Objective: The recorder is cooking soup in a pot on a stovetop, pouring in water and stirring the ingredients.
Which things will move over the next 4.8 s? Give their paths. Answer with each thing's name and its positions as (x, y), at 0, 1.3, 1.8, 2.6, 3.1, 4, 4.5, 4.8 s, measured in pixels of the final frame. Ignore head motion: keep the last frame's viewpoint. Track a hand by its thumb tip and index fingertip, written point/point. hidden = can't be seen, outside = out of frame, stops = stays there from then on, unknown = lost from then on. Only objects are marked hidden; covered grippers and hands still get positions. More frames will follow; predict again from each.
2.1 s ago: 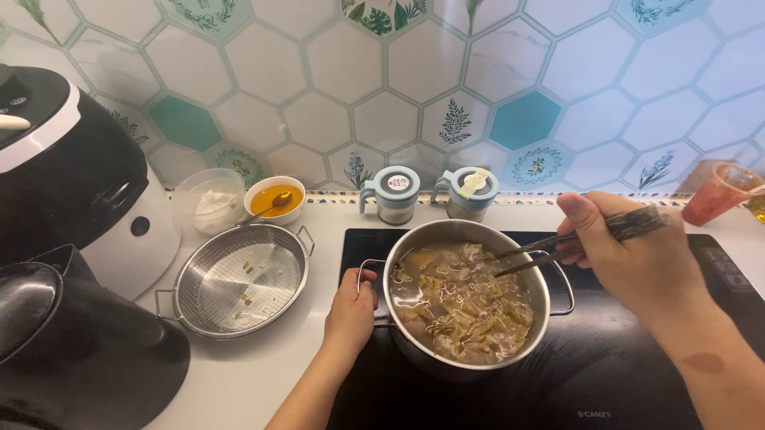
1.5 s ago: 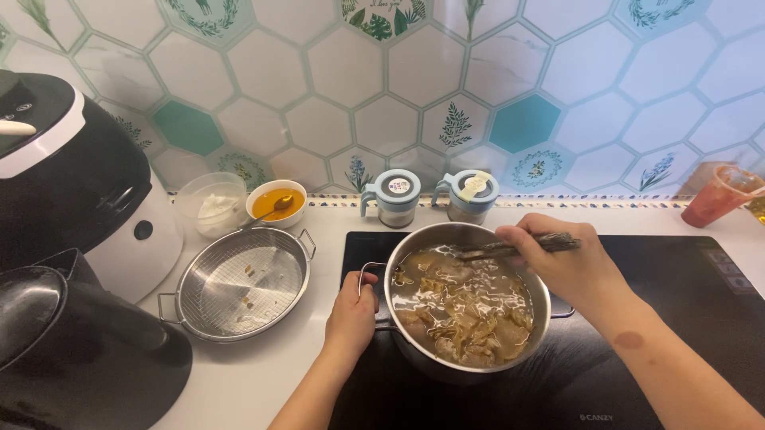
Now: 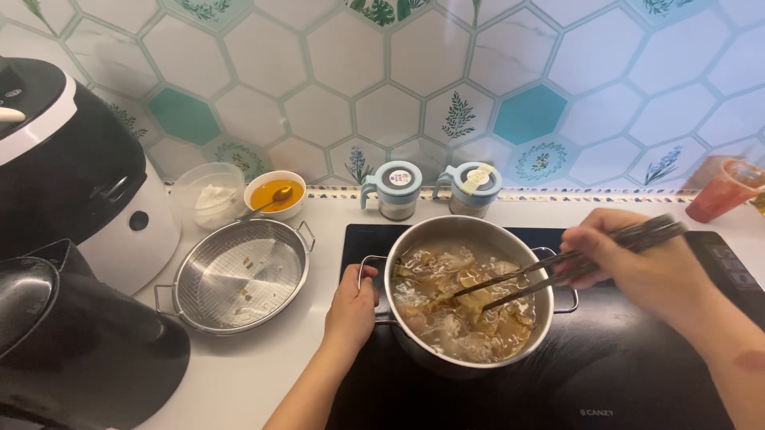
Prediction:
pair of dark wooden chopsticks: (571, 264) (585, 250) (567, 254) (536, 263) (538, 279) (595, 275) (462, 286) (535, 262)
left hand: (365, 280)/(371, 276) (364, 279)/(371, 276) (363, 279)/(369, 276) (364, 279)/(371, 276) (365, 280)/(371, 277) (379, 277)/(377, 280) (419, 286)/(415, 286) (435, 304)/(429, 303)
right hand: (575, 231)/(568, 249) (585, 203)/(577, 230) (564, 228)/(553, 237) (531, 245)/(525, 252) (533, 281)/(537, 273) (594, 238)/(588, 251) (447, 296)/(443, 281) (531, 291)/(516, 263)

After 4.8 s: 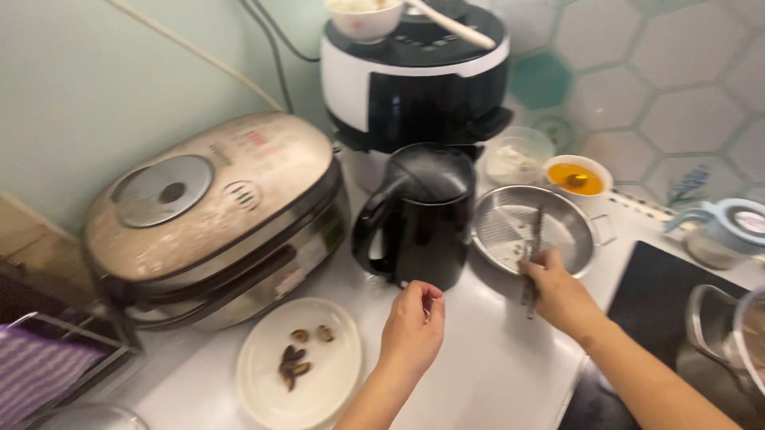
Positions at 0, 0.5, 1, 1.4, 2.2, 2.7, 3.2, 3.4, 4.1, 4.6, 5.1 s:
pair of dark wooden chopsticks: (534, 260) (728, 269) (728, 269) (728, 269) (728, 269) (320, 281) (406, 276) (518, 256) (596, 261) (583, 259) (581, 251)
brown mushroom slices: (298, 356) (416, 303) (431, 287) (434, 291) (461, 306) stops
left hand: (439, 300)/(433, 299) (406, 335)/(386, 278) (429, 295)/(428, 279) (425, 301)/(426, 281) (431, 255)/(434, 240) (322, 305)/(304, 289) (410, 277)/(403, 252) (512, 287)/(481, 266) (378, 262)/(371, 258) (378, 260)/(375, 259) (377, 260)/(376, 262)
right hand: (534, 292)/(520, 265) (443, 315)/(438, 270) (441, 300)/(429, 273) (435, 306)/(423, 273) (521, 285)/(511, 261) (543, 259)/(537, 249) (505, 288)/(491, 240) (503, 292)/(483, 256) (563, 251)/(565, 252) (565, 247)/(562, 251) (561, 242)/(559, 240)

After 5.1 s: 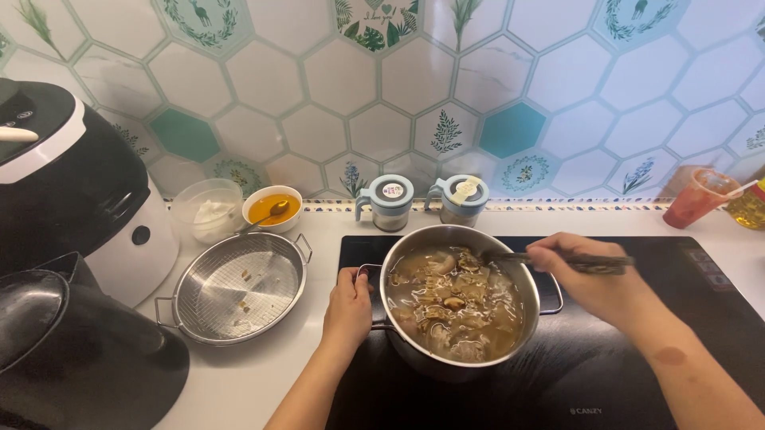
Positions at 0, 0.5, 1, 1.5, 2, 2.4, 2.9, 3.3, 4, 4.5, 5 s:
pair of dark wooden chopsticks: (557, 260) (573, 264) (557, 258) (532, 281) (570, 265) (522, 286) (545, 288) (498, 313) (488, 305) (508, 269) (525, 269)
right hand: (538, 252)/(537, 250) (556, 245)/(545, 249) (552, 248)/(549, 249) (528, 261)/(527, 265) (555, 243)/(549, 253) (508, 267)/(502, 281) (522, 278)/(518, 285) (489, 304)/(485, 309) (484, 283)/(481, 293) (503, 246)/(494, 253) (514, 247)/(512, 260)

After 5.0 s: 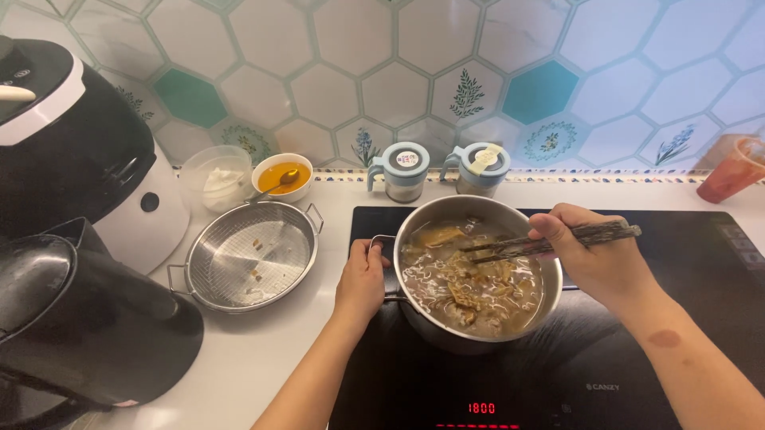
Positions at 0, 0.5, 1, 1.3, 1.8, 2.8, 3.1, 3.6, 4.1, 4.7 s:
pair of dark wooden chopsticks: (547, 244) (548, 236) (615, 227) (584, 244) (586, 258) (544, 266) (599, 257) (593, 270) (532, 285) (545, 262)
right hand: (538, 221)/(533, 235) (532, 234)/(528, 234) (596, 185)/(598, 213) (572, 211)/(564, 234) (570, 209)/(568, 252) (537, 249)/(527, 256) (599, 228)/(585, 242) (597, 241)/(585, 254) (520, 270)/(509, 278) (550, 226)/(534, 251)

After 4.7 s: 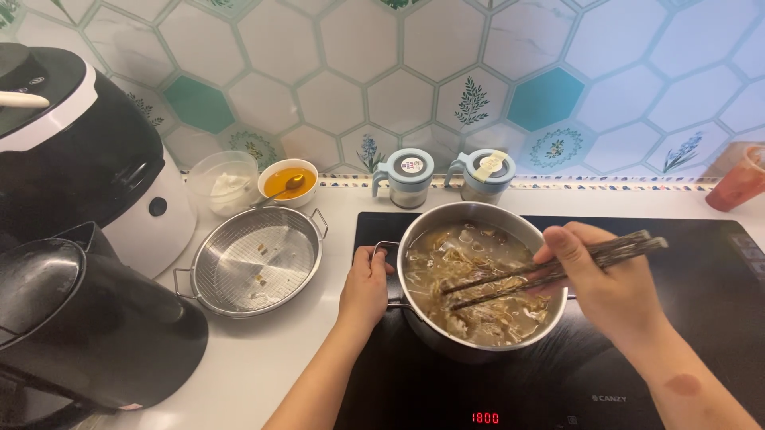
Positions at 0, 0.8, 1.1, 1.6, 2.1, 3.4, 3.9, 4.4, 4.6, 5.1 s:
pair of dark wooden chopsticks: (552, 271) (533, 227) (518, 236) (535, 231) (578, 251) (568, 265) (550, 269) (529, 282) (529, 280) (554, 273)
right hand: (557, 235)/(541, 259) (525, 213)/(519, 219) (513, 229)/(507, 234) (529, 215)/(522, 228) (564, 217)/(556, 242) (547, 237)/(538, 251) (536, 248)/(523, 254) (517, 263)/(510, 273) (508, 271)/(506, 276) (542, 251)/(528, 261)

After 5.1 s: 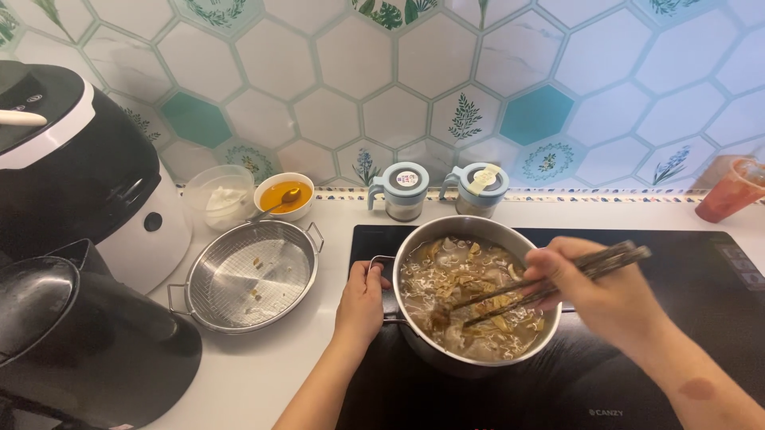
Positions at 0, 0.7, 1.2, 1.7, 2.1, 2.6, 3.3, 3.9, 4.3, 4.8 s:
pair of dark wooden chopsticks: (547, 285) (572, 249) (552, 253) (532, 245) (539, 253) (563, 257) (556, 295) (554, 278) stops
right hand: (535, 264)/(522, 274) (562, 226)/(551, 243) (548, 223)/(533, 234) (519, 227)/(511, 244) (518, 246)/(519, 247) (538, 228)/(540, 251) (520, 306)/(535, 309) (516, 274)/(527, 288) (535, 264)/(537, 275) (520, 278)/(526, 290)

